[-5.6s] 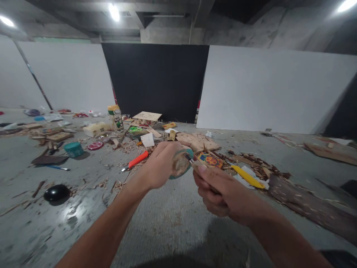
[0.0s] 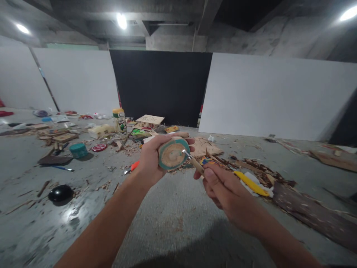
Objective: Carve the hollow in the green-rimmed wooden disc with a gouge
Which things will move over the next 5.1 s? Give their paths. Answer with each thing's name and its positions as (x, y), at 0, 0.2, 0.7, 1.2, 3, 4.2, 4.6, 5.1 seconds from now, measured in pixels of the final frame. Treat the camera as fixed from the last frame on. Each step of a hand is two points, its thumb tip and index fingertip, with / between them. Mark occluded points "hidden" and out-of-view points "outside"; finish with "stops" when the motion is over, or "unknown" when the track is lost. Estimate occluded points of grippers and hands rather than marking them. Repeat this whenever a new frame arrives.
green-rimmed wooden disc: (173, 154) (174, 154) (178, 156) (180, 158) (184, 179) (185, 176) (188, 174) (194, 175)
wooden-handled gouge: (197, 165) (196, 166) (197, 166) (196, 167) (199, 184) (216, 181) (207, 183) (206, 186)
left hand: (172, 135)/(187, 135) (173, 135)/(188, 135) (180, 139)/(192, 139) (181, 141)/(191, 143) (194, 174)/(197, 180) (185, 154)/(199, 165) (191, 158)/(204, 164) (196, 159)/(206, 164)
right hand: (202, 167)/(198, 182) (194, 169)/(201, 188) (197, 168)/(203, 187) (196, 169)/(203, 189) (201, 188)/(204, 203) (217, 184)/(213, 188) (212, 189)/(209, 197) (209, 195)/(209, 204)

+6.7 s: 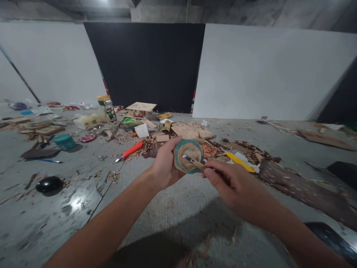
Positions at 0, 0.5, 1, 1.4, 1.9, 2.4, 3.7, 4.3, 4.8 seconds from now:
green-rimmed wooden disc: (188, 156) (183, 156) (183, 155) (182, 154) (183, 155) (183, 153) (181, 151) stops
wooden-handled gouge: (201, 166) (200, 175) (197, 175) (192, 176) (191, 176) (190, 176) (188, 173) stops
left hand: (181, 137)/(201, 144) (178, 135)/(198, 131) (179, 134)/(197, 132) (179, 135)/(196, 131) (181, 136)/(193, 138) (181, 137)/(192, 139) (180, 136)/(190, 134) (180, 138)/(187, 135) (178, 141)/(183, 140)
right hand: (203, 170)/(203, 182) (205, 179)/(209, 196) (201, 180)/(206, 196) (197, 180)/(203, 200) (193, 181)/(195, 197) (191, 179)/(194, 199) (185, 175)/(186, 187) (187, 171)/(188, 192) (187, 170)/(188, 191)

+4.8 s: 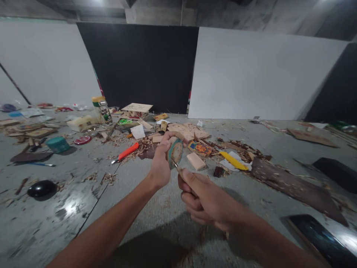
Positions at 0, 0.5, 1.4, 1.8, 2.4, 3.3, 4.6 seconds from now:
wooden-handled gouge: (181, 172) (180, 171) (178, 171) (179, 171) (176, 173) (178, 168) (217, 149)
left hand: (173, 142)/(177, 141) (169, 142)/(178, 140) (166, 144)/(175, 140) (166, 146)/(175, 141) (165, 149)/(174, 142) (163, 153)/(174, 143) (168, 137)/(187, 134)
right hand: (182, 170)/(183, 190) (178, 170)/(182, 189) (178, 169)/(181, 189) (176, 169)/(181, 188) (177, 169)/(178, 191) (174, 171)/(181, 189) (216, 145)/(211, 163)

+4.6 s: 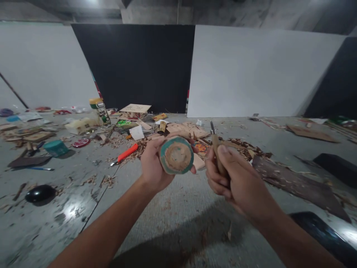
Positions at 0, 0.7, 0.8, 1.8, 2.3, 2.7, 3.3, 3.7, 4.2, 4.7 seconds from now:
green-rimmed wooden disc: (177, 156) (180, 154) (179, 154) (171, 147) (177, 153) (178, 156) (178, 155) (183, 156) (184, 156) (180, 153)
wooden-handled gouge: (217, 149) (191, 172) (192, 172) (197, 165) (200, 160) (205, 159) (203, 162) (205, 163) (195, 162) (196, 165)
left hand: (167, 138)/(186, 134) (174, 142)/(187, 136) (173, 141)/(185, 135) (164, 129)/(176, 132) (172, 133)/(187, 136) (174, 139)/(192, 144) (172, 142)/(192, 141) (181, 141)/(196, 139) (185, 145)/(193, 145) (181, 143)/(189, 142)
right hand: (215, 145)/(210, 163) (196, 177)/(184, 163) (195, 179)/(182, 168) (197, 170)/(183, 160) (204, 166)/(190, 155) (207, 164)/(193, 154) (209, 165)/(193, 154) (209, 166)/(194, 154) (209, 174)/(191, 159) (201, 171)/(186, 156)

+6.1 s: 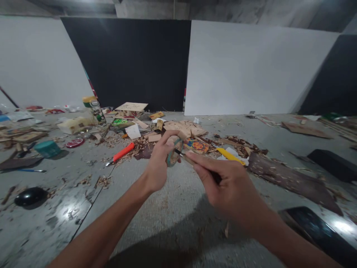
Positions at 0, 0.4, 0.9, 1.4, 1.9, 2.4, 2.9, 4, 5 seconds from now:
green-rimmed wooden disc: (173, 151) (175, 154) (176, 155) (169, 150) (159, 153) (164, 157) (167, 153) (182, 150) (180, 149)
wooden-handled gouge: (192, 162) (195, 162) (198, 159) (202, 162) (204, 159) (204, 148) (205, 141) (204, 135) (201, 135)
left hand: (175, 143)/(185, 139) (170, 143)/(183, 139) (170, 141)/(186, 140) (178, 154)/(180, 144) (174, 173)/(178, 161) (171, 167)/(173, 156) (175, 155)/(177, 155) (185, 159)/(189, 134) (181, 158)/(182, 133)
right hand: (196, 167)/(182, 155) (196, 157)/(182, 154) (200, 163)/(186, 155) (202, 164)/(192, 157) (203, 163)/(193, 157) (199, 150)/(192, 145) (200, 145)/(201, 149) (189, 145)/(190, 145) (188, 152)/(189, 142)

